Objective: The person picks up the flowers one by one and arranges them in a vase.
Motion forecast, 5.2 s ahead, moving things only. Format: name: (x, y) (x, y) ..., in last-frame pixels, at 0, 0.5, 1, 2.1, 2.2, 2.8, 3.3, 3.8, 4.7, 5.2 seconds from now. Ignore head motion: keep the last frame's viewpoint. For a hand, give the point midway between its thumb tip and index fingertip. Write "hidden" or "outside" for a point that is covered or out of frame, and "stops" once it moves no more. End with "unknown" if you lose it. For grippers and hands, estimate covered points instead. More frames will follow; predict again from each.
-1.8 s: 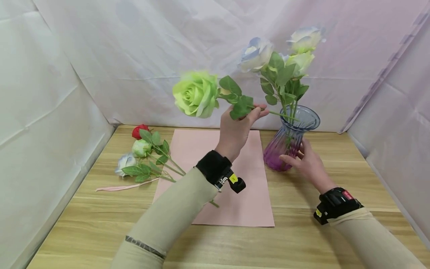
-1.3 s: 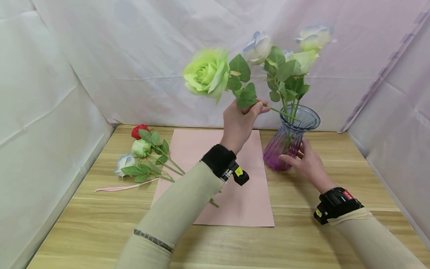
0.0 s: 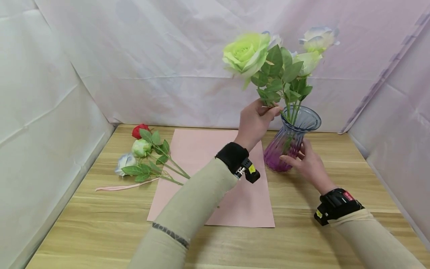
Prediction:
light green rose with leafy stem: (253, 61) (266, 63) (268, 82) (266, 96) stops
red rose: (144, 135) (144, 135) (144, 135) (144, 135) (144, 135) (144, 135) (144, 135) (145, 135) (148, 113) (142, 101)
left hand: (281, 107) (284, 110) (278, 116) (218, 146) (214, 147) (188, 153) (169, 156) (169, 161) (170, 144) (178, 135)

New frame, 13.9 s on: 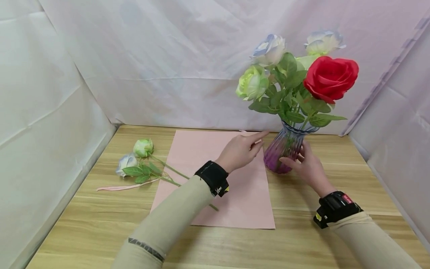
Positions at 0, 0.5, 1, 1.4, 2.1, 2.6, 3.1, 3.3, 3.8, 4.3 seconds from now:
light green rose with bare stem: (144, 148) (144, 148) (144, 148) (144, 148) (144, 148) (144, 148) (144, 146) (144, 146) (147, 137) (150, 118)
left hand: (267, 138) (253, 144) (231, 148) (211, 152) (171, 160) (160, 161) (161, 166) (159, 166) (160, 154) (171, 137)

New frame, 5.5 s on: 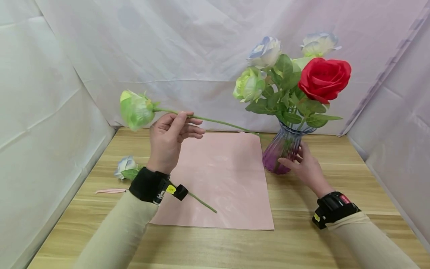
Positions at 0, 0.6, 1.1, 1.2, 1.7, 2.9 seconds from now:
light green rose with bare stem: (142, 110) (152, 108) (181, 112) (186, 113) (203, 117) hidden
left hand: (189, 115) (205, 108) (229, 112) (232, 114) (246, 115) unknown

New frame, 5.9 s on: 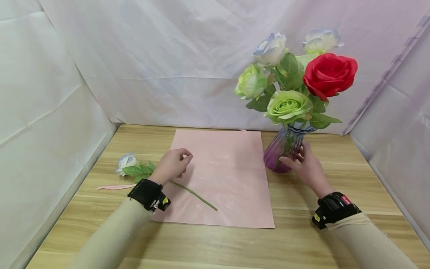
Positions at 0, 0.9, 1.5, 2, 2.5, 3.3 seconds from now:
blue-white rose: (130, 166) (130, 166) (131, 167) (131, 163) (138, 127) hidden
left hand: (192, 158) (172, 175) (172, 182) (172, 165) (173, 155) unknown

